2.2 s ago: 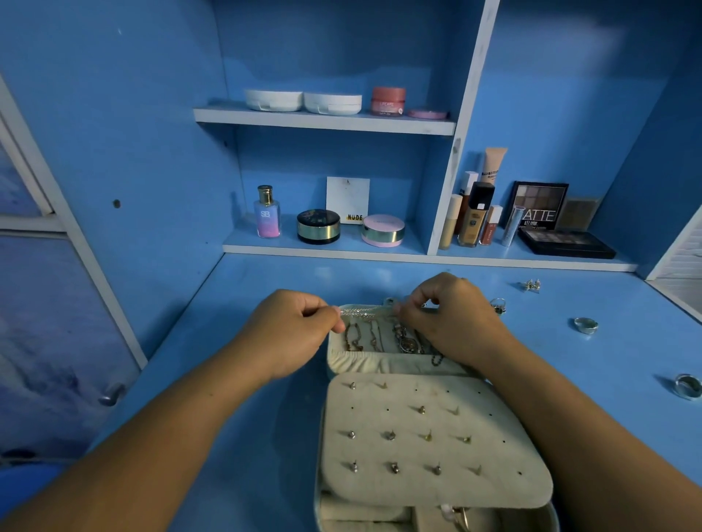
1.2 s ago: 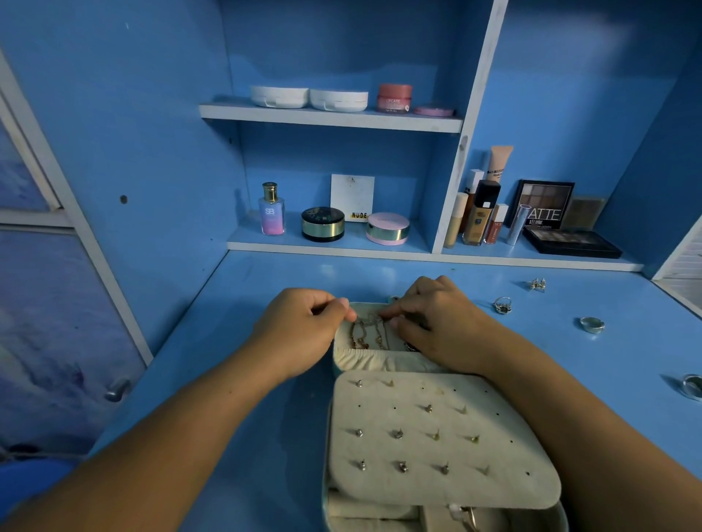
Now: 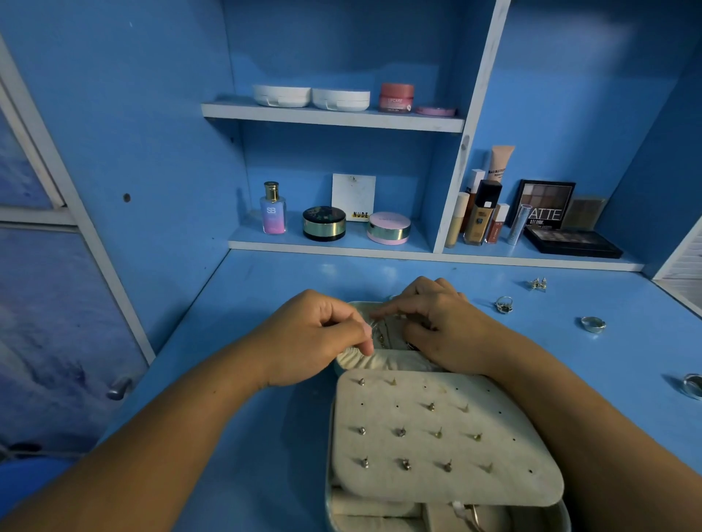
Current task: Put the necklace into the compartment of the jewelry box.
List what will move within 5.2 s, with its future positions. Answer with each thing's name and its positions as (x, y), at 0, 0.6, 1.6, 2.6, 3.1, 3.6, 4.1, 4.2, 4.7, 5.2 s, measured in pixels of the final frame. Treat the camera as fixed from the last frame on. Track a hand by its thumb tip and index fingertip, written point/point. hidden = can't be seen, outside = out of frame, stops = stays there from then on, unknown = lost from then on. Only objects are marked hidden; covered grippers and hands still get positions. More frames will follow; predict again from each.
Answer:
thin chain necklace: (373, 328) (379, 322) (389, 327) (387, 318) (382, 325) (380, 313) (378, 330) (378, 330) (372, 341) (370, 345)
left hand: (371, 326)/(376, 357) (373, 300)/(385, 323) (383, 304)/(402, 321) (365, 311)/(376, 333) (362, 322)/(372, 344) (363, 306)/(375, 319) (366, 330)/(366, 328) (365, 335)/(361, 338) (368, 342)/(352, 346) (365, 343)/(353, 346)
right hand: (399, 322)/(365, 311) (371, 346)/(369, 306) (367, 339)/(376, 311) (404, 305)/(404, 302) (398, 307)/(394, 303) (388, 309)/(391, 317) (395, 309)/(392, 300) (399, 313)/(385, 302) (401, 322)/(378, 330) (390, 354)/(370, 348)

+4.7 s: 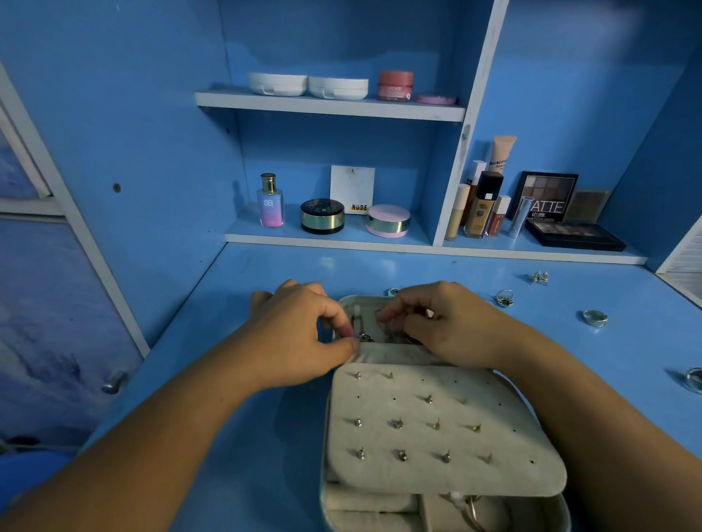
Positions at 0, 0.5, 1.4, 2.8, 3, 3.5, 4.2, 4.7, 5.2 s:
thin chain necklace: (370, 335) (366, 339) (384, 325) stops
left hand: (365, 336)/(349, 340) (362, 336)/(350, 339) (364, 340)/(359, 311) (361, 340)/(359, 287) (360, 341)/(358, 288) (359, 337)/(357, 284) (359, 338)/(357, 282) (358, 341)/(358, 286) (362, 339)/(352, 287)
right hand: (399, 316)/(376, 324) (388, 348)/(368, 342) (384, 343)/(380, 337) (415, 319)/(394, 315) (407, 317)/(394, 317) (387, 312)/(385, 313) (425, 328)/(402, 349) (435, 352)/(427, 347) (458, 301)/(460, 301)

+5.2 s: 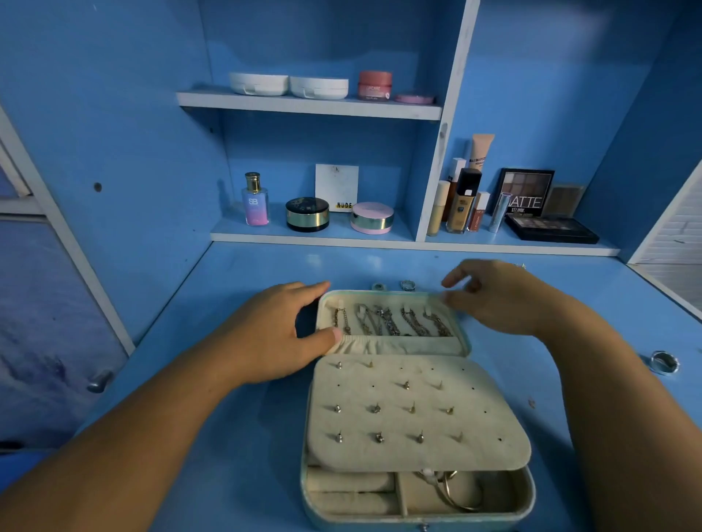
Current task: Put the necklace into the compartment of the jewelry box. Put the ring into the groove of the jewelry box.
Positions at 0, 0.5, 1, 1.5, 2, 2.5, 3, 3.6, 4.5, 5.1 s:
mint green jewelry box: (408, 406) (405, 387) (411, 382) (406, 394) (407, 395) (407, 395) (407, 395) (405, 399) (403, 394) (415, 342)
slim silver ring: (407, 285) (407, 285) (407, 285) (407, 285) (407, 285) (443, 291) (476, 296) stops
left hand: (344, 331)/(335, 282) (325, 293)/(330, 252) (328, 287)/(329, 243) (324, 300)/(331, 273) (312, 358)/(335, 292) (317, 370)/(334, 286) (315, 369)/(330, 282) (317, 377)/(330, 284) (318, 365)/(327, 277) (349, 326)/(350, 269)
right hand: (437, 293)/(440, 293) (445, 272)/(441, 275) (491, 278)/(471, 253) (437, 290)/(437, 288) (464, 327)/(440, 302) (420, 277)/(404, 280) (481, 282)/(474, 299) (513, 459)/(467, 385) (446, 322)/(448, 296) (447, 327)/(448, 278)

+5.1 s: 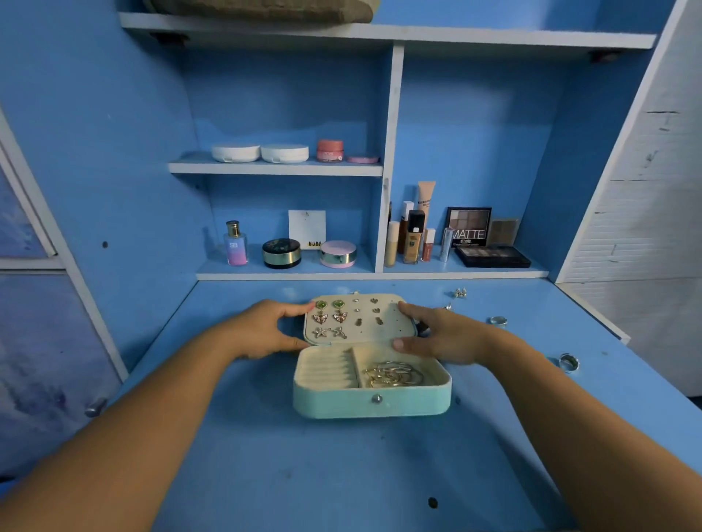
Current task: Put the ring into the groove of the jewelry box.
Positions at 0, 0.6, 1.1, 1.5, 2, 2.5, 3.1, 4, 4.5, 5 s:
ornate silver ring with dark stone: (448, 307) (446, 307) (444, 307) (435, 292) (361, 326) (356, 335) (355, 341) (327, 362) (332, 365) (323, 365)
left hand: (313, 347)/(315, 299) (325, 340)/(326, 297) (323, 336)/(327, 297) (324, 336)/(325, 297) (349, 338)/(350, 316) (357, 347)/(364, 322) (364, 349)/(360, 337) (335, 350)/(330, 354) (339, 348)/(335, 357) (330, 348)/(325, 358)
right hand: (389, 343)/(396, 302) (400, 334)/(393, 306) (446, 305)/(439, 300) (435, 294)/(436, 294) (359, 336)/(364, 333) (409, 295)/(399, 296) (419, 316)/(417, 307) (420, 314)/(419, 314) stops

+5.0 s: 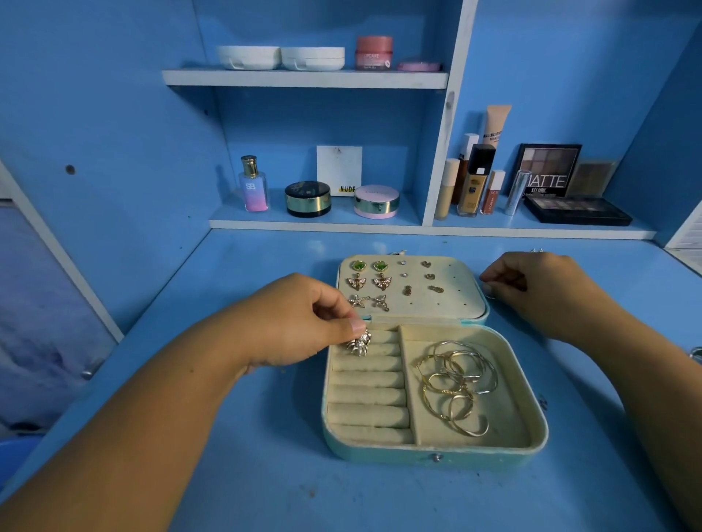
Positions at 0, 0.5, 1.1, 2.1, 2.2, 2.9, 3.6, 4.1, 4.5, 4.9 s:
slim silver ring: (487, 289) (460, 269) (386, 342) (373, 355) (373, 355) (385, 353) stops
wide silver band ring: (594, 294) (594, 294) (594, 294) (594, 294) (594, 294) (582, 290) hidden hidden (461, 279) (416, 315)
silver butterfly ring: (536, 254) (536, 254) (536, 254) (536, 254) (536, 254) (536, 254) (538, 254) (492, 245) (348, 291) (357, 360)
left hand: (368, 321)/(361, 333) (379, 350)/(386, 270) (358, 464)/(373, 281) (355, 466)/(375, 284) (357, 467)/(374, 282) (378, 432)/(379, 283) (534, 263)/(542, 240) (504, 261)/(507, 252) (380, 308)/(383, 291) (366, 362)/(388, 361)
right hand: (484, 287)/(481, 284) (458, 278)/(454, 260) (388, 352)/(379, 337) (371, 353)/(364, 347) (368, 356)/(361, 352) (573, 284)/(585, 282) (614, 283)/(595, 267) (568, 268)/(551, 258) (458, 283)/(454, 271) (410, 322)/(419, 316)

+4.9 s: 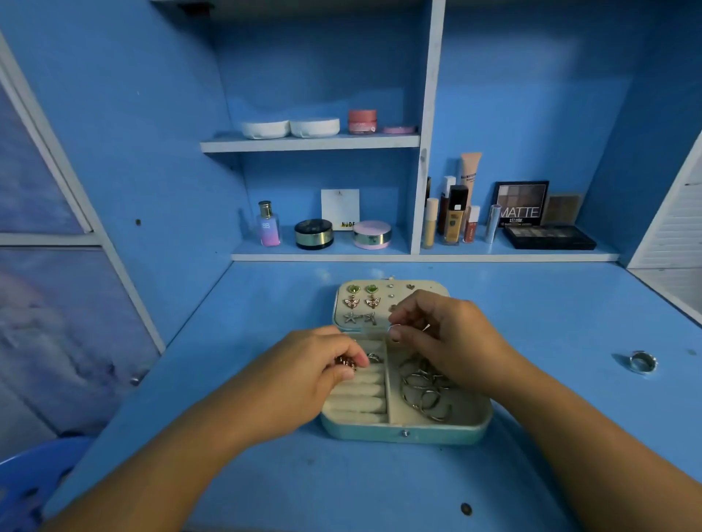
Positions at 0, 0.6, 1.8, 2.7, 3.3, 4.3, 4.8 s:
mint green jewelry box: (399, 358) (399, 358) (399, 358) (399, 358) (340, 368) (316, 340) (430, 323)
wide silver band ring: (394, 326) (397, 326) (333, 378) (294, 375) stops
left hand: (353, 362)/(370, 361) (355, 363)/(369, 352) (321, 346)/(320, 319) (325, 321)/(331, 314) (284, 318)/(285, 302) (249, 308)/(250, 303) (366, 292)/(363, 286)
right hand: (387, 331)/(392, 325) (388, 331)/(390, 326) (354, 376)/(353, 377) (408, 297)/(410, 289) (394, 327)/(391, 294) (381, 349)/(352, 308) (485, 334)/(460, 284)

